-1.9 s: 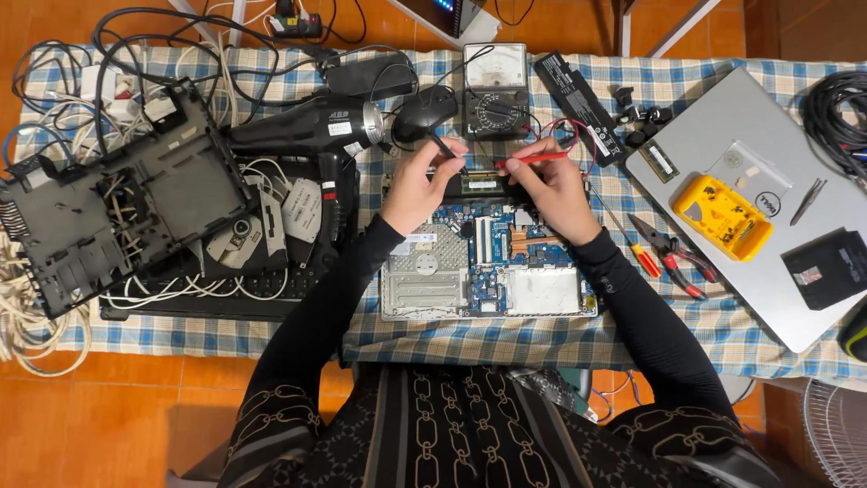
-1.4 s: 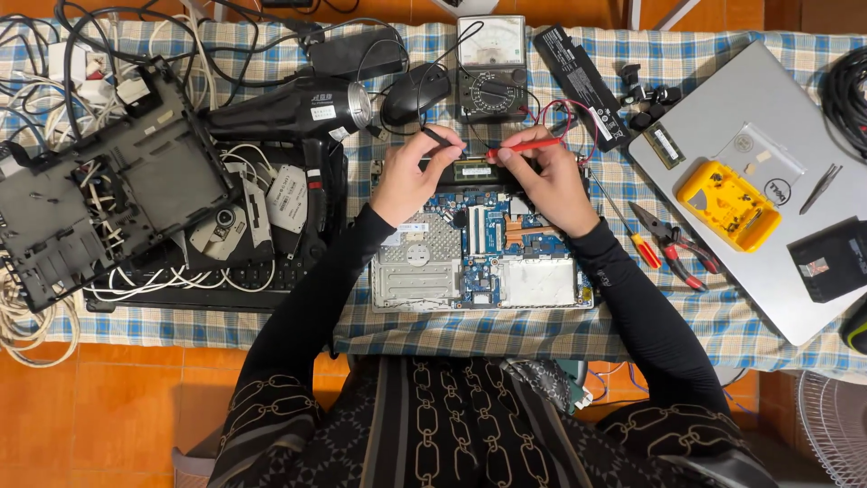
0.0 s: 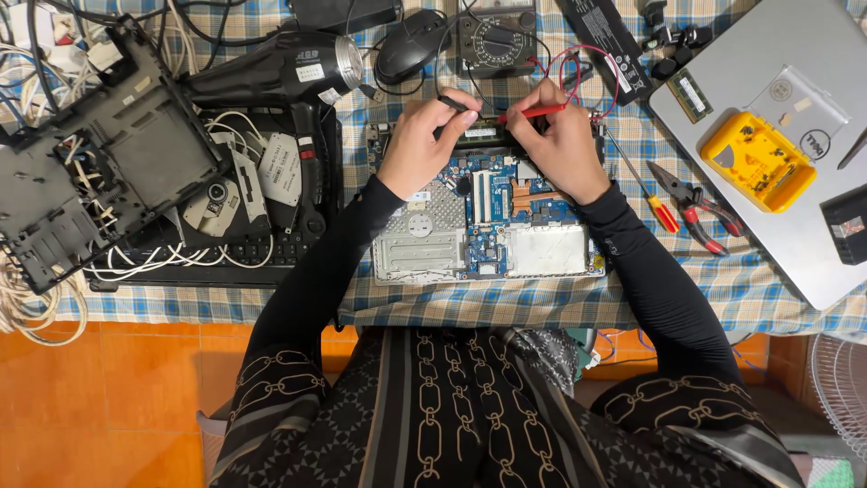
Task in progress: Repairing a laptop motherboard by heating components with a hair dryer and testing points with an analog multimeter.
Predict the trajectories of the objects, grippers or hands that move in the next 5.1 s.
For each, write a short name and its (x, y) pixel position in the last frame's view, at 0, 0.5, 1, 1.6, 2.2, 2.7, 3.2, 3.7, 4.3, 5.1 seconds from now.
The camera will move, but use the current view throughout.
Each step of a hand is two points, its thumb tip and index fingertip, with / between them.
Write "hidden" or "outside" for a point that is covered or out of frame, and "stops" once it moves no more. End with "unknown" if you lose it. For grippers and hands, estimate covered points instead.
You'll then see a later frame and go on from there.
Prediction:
right hand: (510, 114)/(520, 116) (510, 122)/(520, 121) (508, 124)/(518, 121) (510, 125)/(520, 124) (509, 126)/(520, 123) stops

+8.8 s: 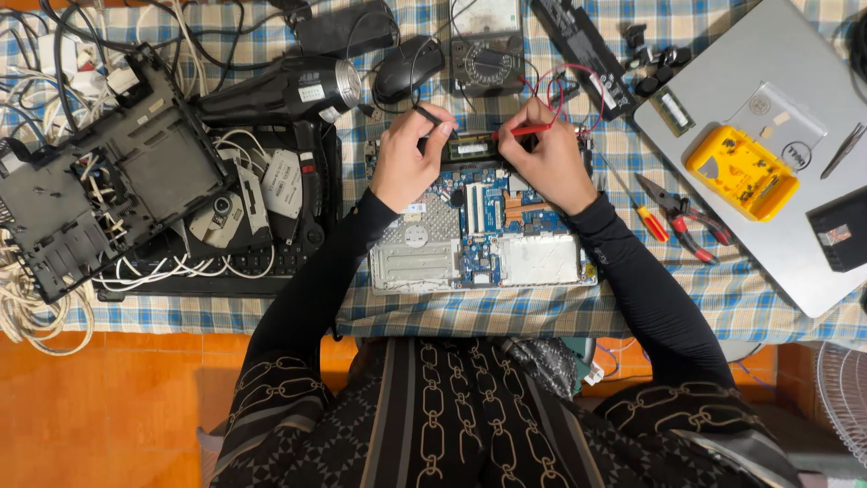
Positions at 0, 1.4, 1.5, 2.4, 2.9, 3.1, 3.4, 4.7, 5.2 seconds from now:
black multimeter probe: (429, 115) (436, 121) (436, 122) (441, 126) stops
left hand: (447, 124)/(448, 121) (455, 132)/(456, 124) (456, 134)/(458, 125) (459, 138)/(461, 133) stops

